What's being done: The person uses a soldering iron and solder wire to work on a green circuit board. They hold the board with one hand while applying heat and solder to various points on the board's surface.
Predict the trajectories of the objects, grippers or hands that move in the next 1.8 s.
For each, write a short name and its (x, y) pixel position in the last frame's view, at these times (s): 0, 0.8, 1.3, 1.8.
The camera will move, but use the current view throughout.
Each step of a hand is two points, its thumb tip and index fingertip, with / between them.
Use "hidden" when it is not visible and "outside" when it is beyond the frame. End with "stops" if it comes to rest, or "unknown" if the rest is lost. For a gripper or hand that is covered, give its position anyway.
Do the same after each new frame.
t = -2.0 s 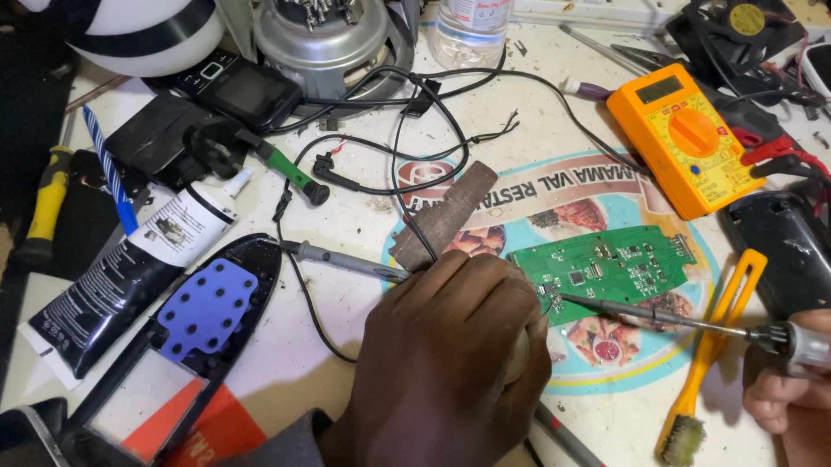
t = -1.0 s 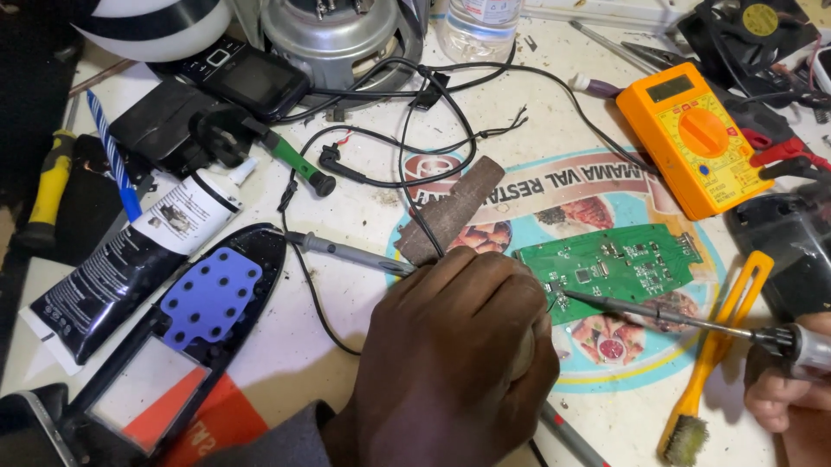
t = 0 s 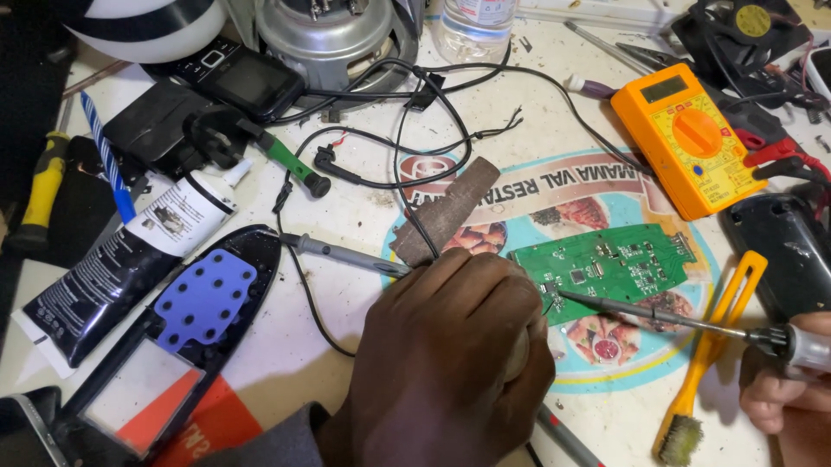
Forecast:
green circuit board: (600, 269) (600, 269) (605, 268) (628, 292)
soldering iron: (760, 337) (760, 338) (763, 347) (778, 343)
left hand: (536, 331)/(519, 333) (540, 325)/(520, 334) (539, 325)/(526, 330) (543, 337)/(541, 338)
right hand: (815, 336)/(807, 331) (804, 332)/(811, 360) (812, 307)/(778, 288) (765, 338)/(776, 328)

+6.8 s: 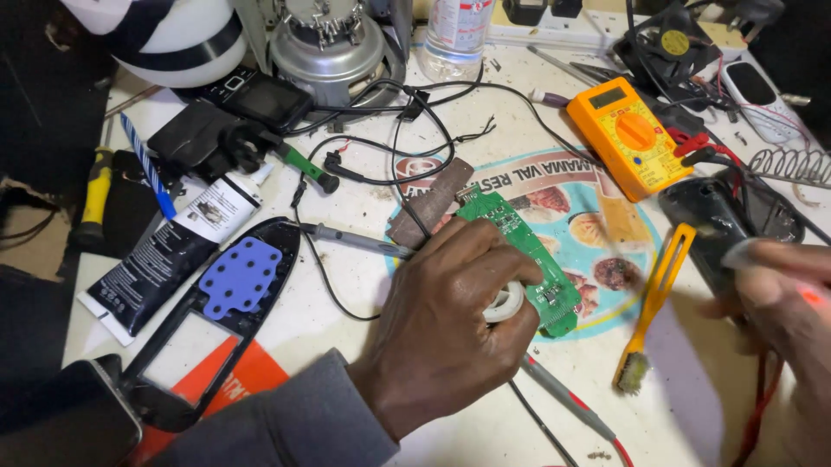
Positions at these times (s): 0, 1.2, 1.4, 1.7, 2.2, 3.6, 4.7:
left hand: (516, 295)/(533, 278) (523, 315)/(563, 268) (521, 313)/(563, 269) (521, 312)/(560, 270) (515, 302)/(549, 257) (522, 313)/(562, 271) (517, 304)/(552, 262)

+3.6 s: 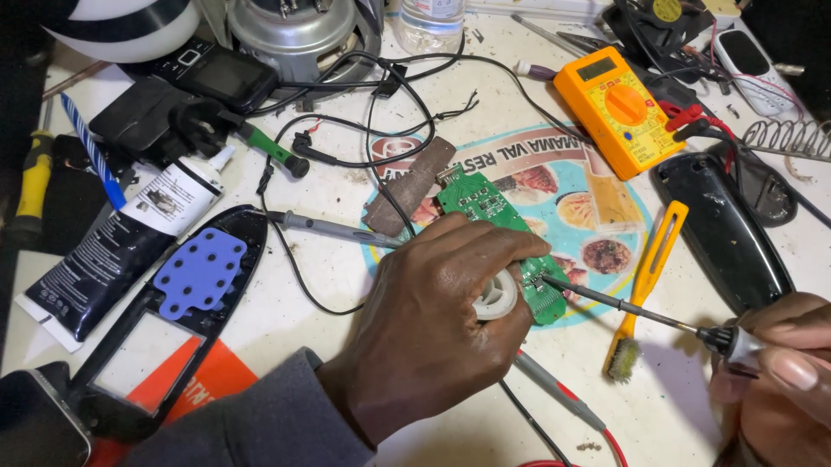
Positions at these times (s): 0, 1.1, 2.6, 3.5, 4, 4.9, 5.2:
left hand: (507, 298)/(549, 251) (502, 289)/(538, 242) (505, 292)/(545, 251) (506, 284)/(537, 237) (503, 280)/(534, 239) (498, 289)/(534, 241) (502, 290)/(535, 242)
right hand: (781, 362)/(770, 332) (778, 355)/(759, 330) (785, 361)/(770, 332) (784, 359)/(769, 329) (783, 356)/(785, 345) (772, 356)/(747, 427) (764, 364)/(736, 395)

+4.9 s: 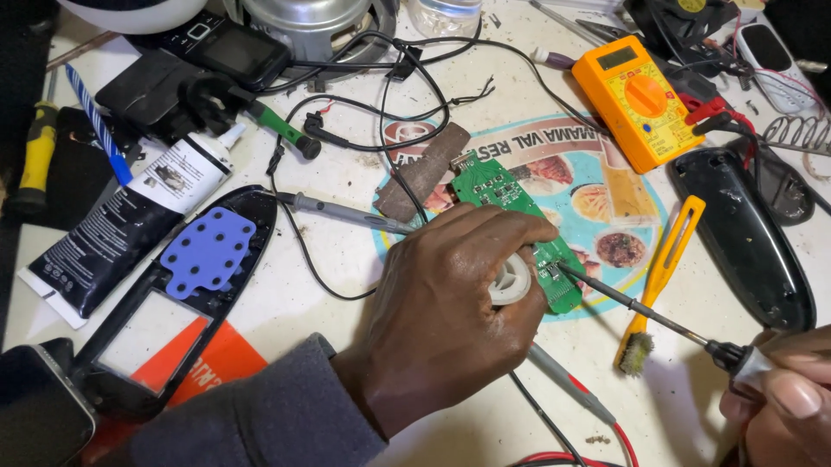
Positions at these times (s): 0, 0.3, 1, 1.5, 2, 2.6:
green circuit board: (519, 227) (522, 227) (546, 231) (574, 223) (590, 233) (595, 228)
soldering iron: (727, 354) (728, 356) (796, 241) (682, 334) (745, 278) (696, 270)
white solder wire spool: (509, 279) (510, 280) (501, 257) (480, 245) (481, 259) (491, 252)
left hand: (516, 280)/(556, 233) (521, 282)/(557, 234) (516, 256)/(548, 216) (505, 247)/(526, 221) (495, 251)/(518, 231) (505, 248)/(532, 198)
right hand: (788, 358)/(755, 429) (773, 366)/(742, 397) (797, 234)/(767, 211) (648, 332)/(614, 295) (685, 291)/(692, 245) (758, 304)/(738, 271)

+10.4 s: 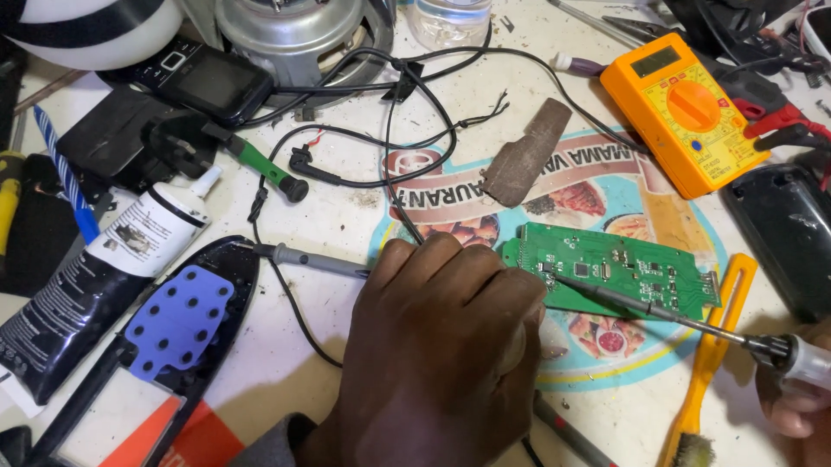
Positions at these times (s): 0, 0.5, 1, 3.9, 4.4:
green circuit board: (608, 272) (606, 272) (607, 276) (610, 270) (620, 285)
left hand: (526, 318)/(521, 322) (528, 311)/(523, 321) (527, 312)/(518, 325) (531, 305)/(522, 323) (506, 324)/(527, 300)

